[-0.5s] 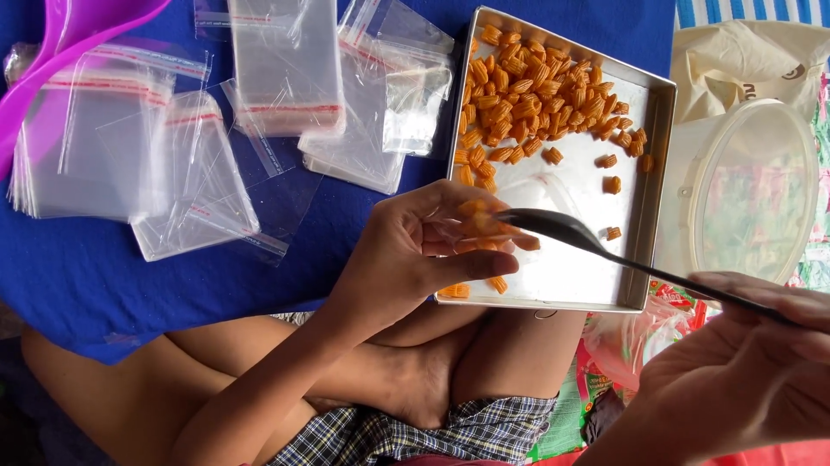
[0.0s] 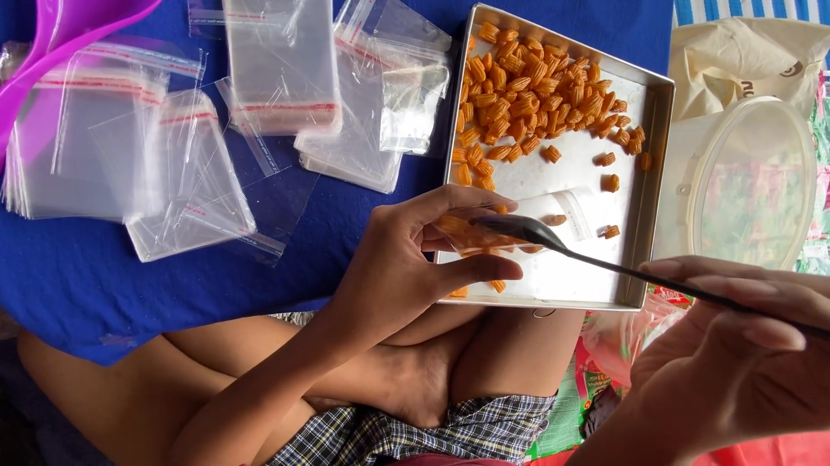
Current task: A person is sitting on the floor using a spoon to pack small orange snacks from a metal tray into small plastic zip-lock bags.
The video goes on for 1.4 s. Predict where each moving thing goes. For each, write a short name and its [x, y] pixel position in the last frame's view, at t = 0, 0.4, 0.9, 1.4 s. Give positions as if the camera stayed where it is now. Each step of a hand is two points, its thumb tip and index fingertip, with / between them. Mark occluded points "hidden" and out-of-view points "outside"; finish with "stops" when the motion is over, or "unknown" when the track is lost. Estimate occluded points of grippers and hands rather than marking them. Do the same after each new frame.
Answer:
black plastic spoon: [603, 264] [641, 261] [649, 260] [709, 233]
small clear bag with orange snacks: [506, 228] [495, 228] [489, 224] [473, 202]
left hand: [511, 286]/[506, 212] [507, 278]/[503, 211] [502, 277]/[498, 216] [488, 255]/[481, 193]
right hand: [828, 316]/[794, 319] outside/[789, 323] outside/[789, 324] outside/[820, 280]

